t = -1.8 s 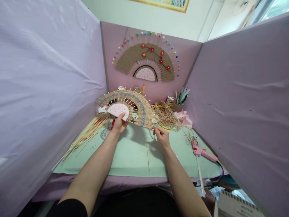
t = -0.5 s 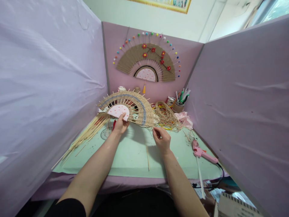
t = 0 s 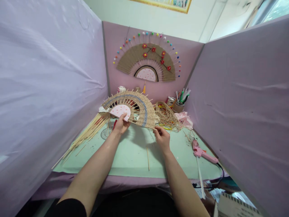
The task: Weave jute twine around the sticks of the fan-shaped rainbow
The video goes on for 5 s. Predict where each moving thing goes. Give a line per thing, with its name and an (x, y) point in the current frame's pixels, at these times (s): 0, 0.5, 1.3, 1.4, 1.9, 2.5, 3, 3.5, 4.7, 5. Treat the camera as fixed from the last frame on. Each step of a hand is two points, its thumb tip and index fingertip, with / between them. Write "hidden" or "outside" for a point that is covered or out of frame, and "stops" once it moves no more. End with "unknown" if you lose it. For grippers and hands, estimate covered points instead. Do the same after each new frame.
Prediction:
fan-shaped woven rainbow with blue stripe: (130, 107) (127, 106) (133, 109) (132, 109) (131, 109) (133, 109) (132, 108) (133, 108) (136, 112) (138, 113)
jute twine strand: (154, 130) (153, 131) (152, 134) (152, 133) (151, 135) (151, 137) (154, 131) (157, 129) stops
right hand: (155, 129)/(154, 128) (154, 129)/(155, 130) (152, 131)/(152, 133) (152, 131)/(152, 133) (154, 130)/(153, 134) (150, 133)/(151, 136) (154, 129)/(153, 131) (159, 128)/(158, 128) (160, 128)/(158, 129) (156, 130)/(154, 131)

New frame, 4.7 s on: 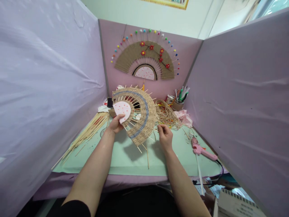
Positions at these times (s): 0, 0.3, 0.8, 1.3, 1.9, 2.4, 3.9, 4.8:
fan-shaped woven rainbow with blue stripe: (135, 111) (137, 112) (139, 114) (137, 113) (139, 116) (139, 116) (137, 117) (137, 117)
jute twine strand: (158, 128) (157, 129) (156, 133) (153, 133) (153, 133) (155, 132) (156, 128) (159, 126)
right hand: (159, 126)/(158, 128) (155, 128)/(153, 129) (151, 132)/(149, 130) (151, 132)/(151, 132) (151, 131)/(152, 135) (153, 129)/(153, 133) (156, 128)/(158, 125) (160, 126)/(160, 125)

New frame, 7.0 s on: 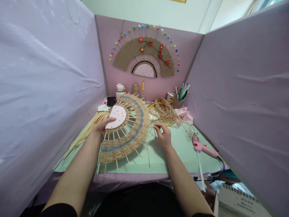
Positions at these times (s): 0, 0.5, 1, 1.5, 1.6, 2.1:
fan-shaped woven rainbow with blue stripe: (128, 126) (130, 127) (130, 129) (130, 129) (130, 129) (131, 131)
jute twine strand: (154, 127) (154, 128) (156, 128) (157, 126) (157, 126) (162, 126)
left hand: (116, 121)/(121, 118) (117, 121)/(121, 119) (118, 121)/(123, 120) (119, 122)/(124, 121) (119, 123)/(124, 121) (120, 125)/(126, 123)
right hand: (155, 127)/(154, 127) (154, 127)/(152, 128) (156, 126)/(155, 128) (159, 125)/(157, 125) (159, 125)/(158, 125) (164, 122)/(163, 124)

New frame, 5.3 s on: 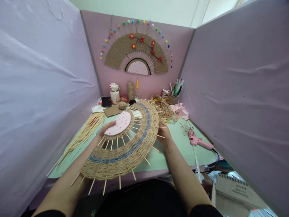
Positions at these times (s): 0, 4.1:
fan-shaped woven rainbow with blue stripe: (128, 134) (108, 122)
jute twine strand: (159, 124) (151, 127)
left hand: (117, 123)/(123, 122) (124, 118)/(123, 116)

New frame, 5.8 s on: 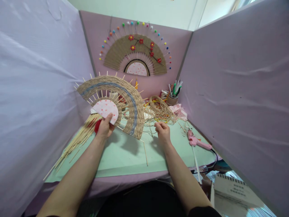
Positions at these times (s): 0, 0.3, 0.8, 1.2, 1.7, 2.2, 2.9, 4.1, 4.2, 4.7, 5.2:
fan-shaped woven rainbow with blue stripe: (115, 101) (115, 101) (114, 101) (118, 105) (116, 104) (118, 104) (120, 101) (122, 103) (122, 103) (123, 104) (121, 103)
jute twine strand: hidden (151, 128) (148, 130) (147, 132) (145, 129) (150, 130) (153, 130) (150, 130) (150, 130) (153, 130) (152, 130)
left hand: (112, 114)/(111, 111) (113, 114)/(111, 111) (114, 114)/(112, 111) (116, 115)/(114, 111) (115, 115)/(113, 112) (117, 114)/(115, 111) (121, 111)/(118, 109) stops

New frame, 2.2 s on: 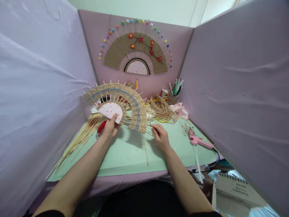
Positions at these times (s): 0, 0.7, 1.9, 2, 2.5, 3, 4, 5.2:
fan-shaped woven rainbow with blue stripe: (118, 104) (120, 100) (122, 103) (122, 103) (123, 103) (121, 103) (126, 106) (130, 109)
left hand: (117, 113)/(115, 110) (121, 111)/(118, 108) (122, 112)/(120, 110) (122, 112)/(120, 110) (121, 112)/(120, 109) (120, 112)/(119, 109) (123, 114)/(122, 111) (123, 114)/(124, 111)
right hand: (153, 129)/(150, 126) (155, 128)/(153, 126) (152, 130)/(150, 131) (152, 130)/(150, 131) (156, 127)/(154, 126) (155, 128)/(154, 128) (152, 129)/(150, 132) (154, 128)/(153, 131)

